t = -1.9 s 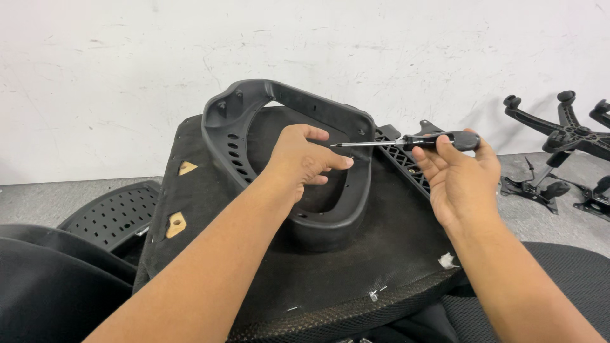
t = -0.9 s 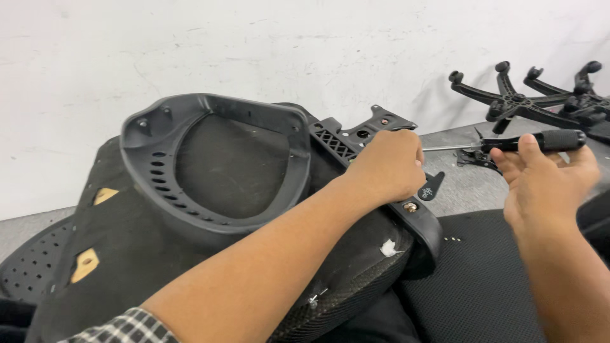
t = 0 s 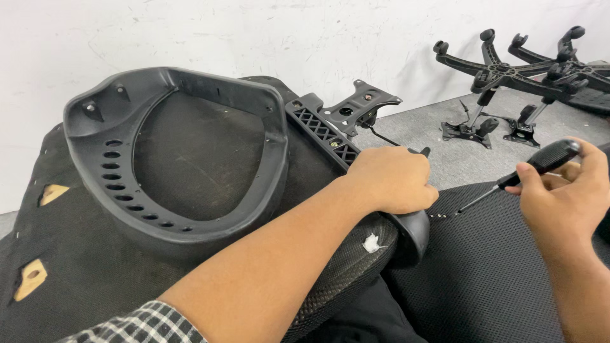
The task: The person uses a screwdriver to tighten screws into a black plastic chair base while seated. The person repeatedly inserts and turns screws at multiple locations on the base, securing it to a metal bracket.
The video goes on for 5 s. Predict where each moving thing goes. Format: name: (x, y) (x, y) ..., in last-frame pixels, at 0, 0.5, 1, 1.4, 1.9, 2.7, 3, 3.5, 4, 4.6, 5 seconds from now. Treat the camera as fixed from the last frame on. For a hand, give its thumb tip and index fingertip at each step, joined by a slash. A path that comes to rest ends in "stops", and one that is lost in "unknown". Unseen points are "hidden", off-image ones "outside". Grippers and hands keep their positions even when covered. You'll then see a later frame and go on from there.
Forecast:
black-handled screwdriver: (517, 178) (511, 179) (506, 181) (499, 174) (499, 176) (493, 177) (492, 177) (492, 175) (493, 178) stops
right hand: (529, 165)/(567, 150) (519, 170)/(560, 149) (509, 171)/(551, 136) (508, 157)/(526, 129) (524, 155)/(534, 132) (508, 154)/(518, 135) (510, 151)/(519, 133) (506, 151)/(513, 129) (518, 151)/(519, 133) (514, 154)/(520, 136) (519, 155)/(519, 137)

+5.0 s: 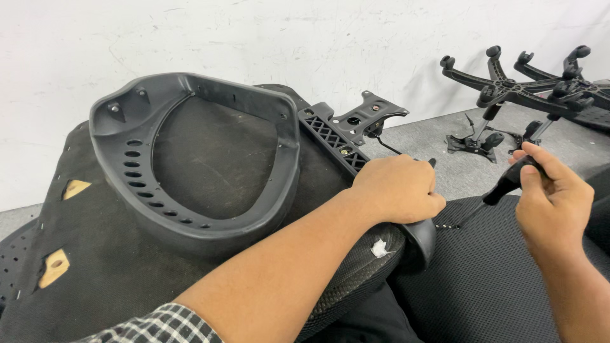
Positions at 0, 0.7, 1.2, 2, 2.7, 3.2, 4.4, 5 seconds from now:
black-handled screwdriver: (499, 191) (495, 190) (496, 193) (491, 193) (495, 189) (497, 197) (503, 199) (517, 179)
left hand: (431, 202)/(411, 208) (456, 227)/(416, 211) (435, 208)/(416, 204) stops
right hand: (524, 167)/(524, 150) (519, 168)/(519, 150) (509, 164)/(517, 148) (496, 168)/(511, 151) (506, 177)/(517, 149) (514, 177)/(507, 171) (507, 182)/(529, 182) (534, 154)/(551, 163)

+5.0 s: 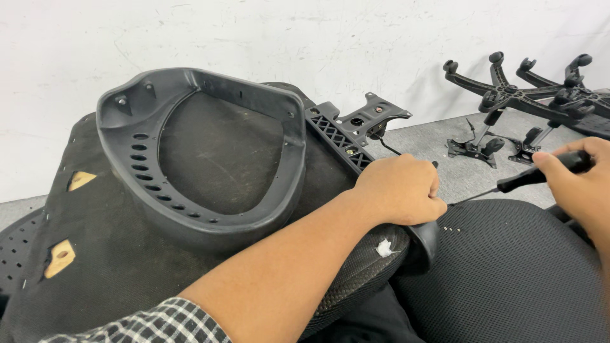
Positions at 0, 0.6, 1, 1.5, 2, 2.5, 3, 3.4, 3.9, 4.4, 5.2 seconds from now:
black-handled screwdriver: (519, 180) (482, 173) (439, 139) (359, 131) (319, 111) (304, 93) (298, 91) (304, 91) (303, 89) (289, 81) (293, 80)
black plastic loop armrest: (202, 153) (202, 153) (202, 153) (203, 150) (195, 151) (196, 144) stops
left hand: (434, 207)/(419, 209) (423, 205)/(406, 202) (353, 179)/(329, 151) (266, 221)/(255, 184) (261, 213)/(246, 173) (283, 189)/(263, 162) (283, 190)/(265, 163) (273, 184)/(260, 164) (277, 190)/(265, 169) (278, 189)/(265, 165) (277, 188)/(265, 163)
right hand: (538, 155)/(554, 164) (526, 161)/(524, 170) (487, 129)/(484, 131) (392, 120)/(401, 97) (343, 82)/(348, 46) (314, 57)/(340, 6) (304, 59)/(328, 20) (312, 49)/(331, 16) (313, 46)/(327, 11) (283, 36)/(300, 2) (312, 31)/outside

